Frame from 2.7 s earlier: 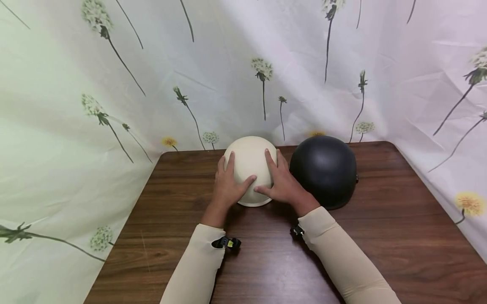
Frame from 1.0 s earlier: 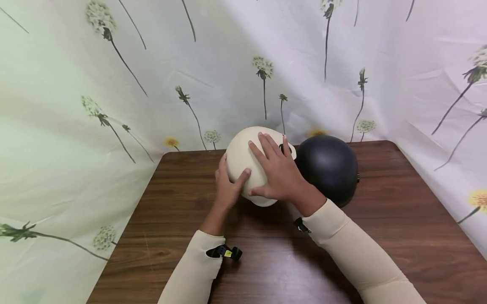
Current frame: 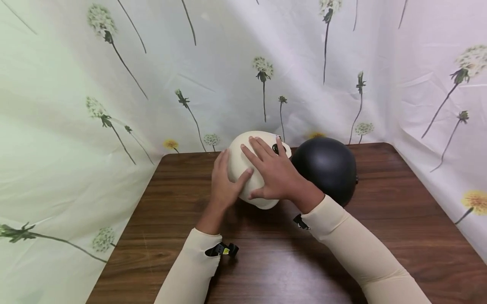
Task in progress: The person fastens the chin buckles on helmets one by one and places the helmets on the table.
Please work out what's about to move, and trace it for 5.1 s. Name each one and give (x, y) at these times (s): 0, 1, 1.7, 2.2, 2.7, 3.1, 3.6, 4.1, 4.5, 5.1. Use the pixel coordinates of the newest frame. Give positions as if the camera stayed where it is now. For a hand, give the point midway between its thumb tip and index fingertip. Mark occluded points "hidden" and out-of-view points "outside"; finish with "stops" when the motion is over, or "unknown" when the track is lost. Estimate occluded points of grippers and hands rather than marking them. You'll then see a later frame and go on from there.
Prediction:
cream-white helmet: (258, 169) (254, 169) (253, 168) (246, 167) (242, 173) (244, 174) stops
left hand: (230, 158) (229, 158) (231, 162) (225, 160) (219, 154) (220, 160) (220, 161) (222, 165) (220, 169) (213, 167)
right hand: (236, 171) (253, 165) (250, 168) unknown

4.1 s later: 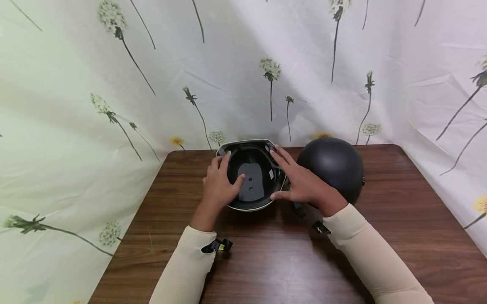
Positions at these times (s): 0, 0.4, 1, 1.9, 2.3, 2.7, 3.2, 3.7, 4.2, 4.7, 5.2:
left hand: (227, 163) (225, 167) (218, 165) (216, 159) (214, 156) (212, 154) (205, 150) (206, 155) (216, 160) stops
right hand: (261, 173) (263, 174) (268, 173) (277, 166) (279, 168) (281, 168) (286, 169) (284, 164) (286, 158) (285, 161) (288, 169)

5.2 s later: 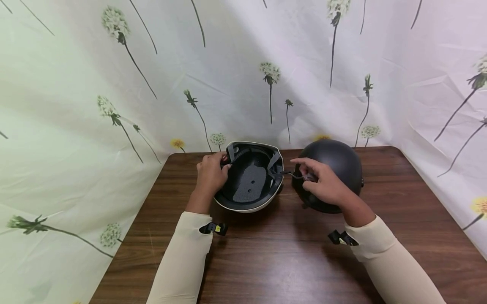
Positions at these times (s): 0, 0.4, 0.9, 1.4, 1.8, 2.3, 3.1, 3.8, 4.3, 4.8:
left hand: (219, 160) (219, 160) (218, 160) (217, 160) (215, 149) (219, 150) (222, 155) (225, 157) stops
right hand: (287, 171) (280, 173) (283, 176) (286, 179) (280, 177) (278, 170) (270, 176) (258, 164) (249, 156) (242, 155)

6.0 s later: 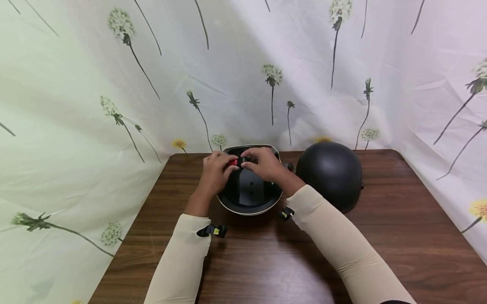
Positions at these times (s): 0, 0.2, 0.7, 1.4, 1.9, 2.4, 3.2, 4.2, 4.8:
left hand: (229, 162) (230, 162) (228, 163) (227, 164) (225, 165) (222, 167) (219, 170) (228, 172) (233, 183)
right hand: (232, 161) (231, 162) (232, 162) (231, 162) (239, 162) (252, 164) (259, 165) (266, 161) (266, 158)

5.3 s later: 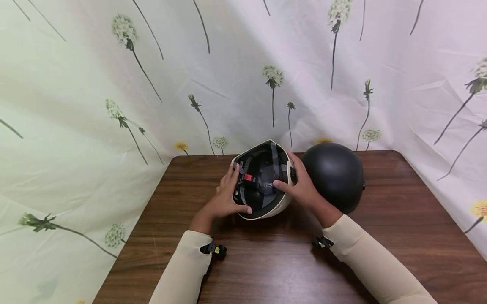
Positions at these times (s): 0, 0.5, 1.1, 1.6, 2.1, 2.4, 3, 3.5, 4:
cream-white helmet: (263, 180) (262, 180) (265, 184) (264, 182) (267, 181) (270, 181) stops
left hand: (235, 186) (235, 186) (238, 180) (232, 193) (235, 192) (239, 190) (240, 190) (242, 186) (243, 155)
right hand: (270, 165) (271, 164) (277, 164) (274, 166) (279, 168) (279, 168) (277, 172) stops

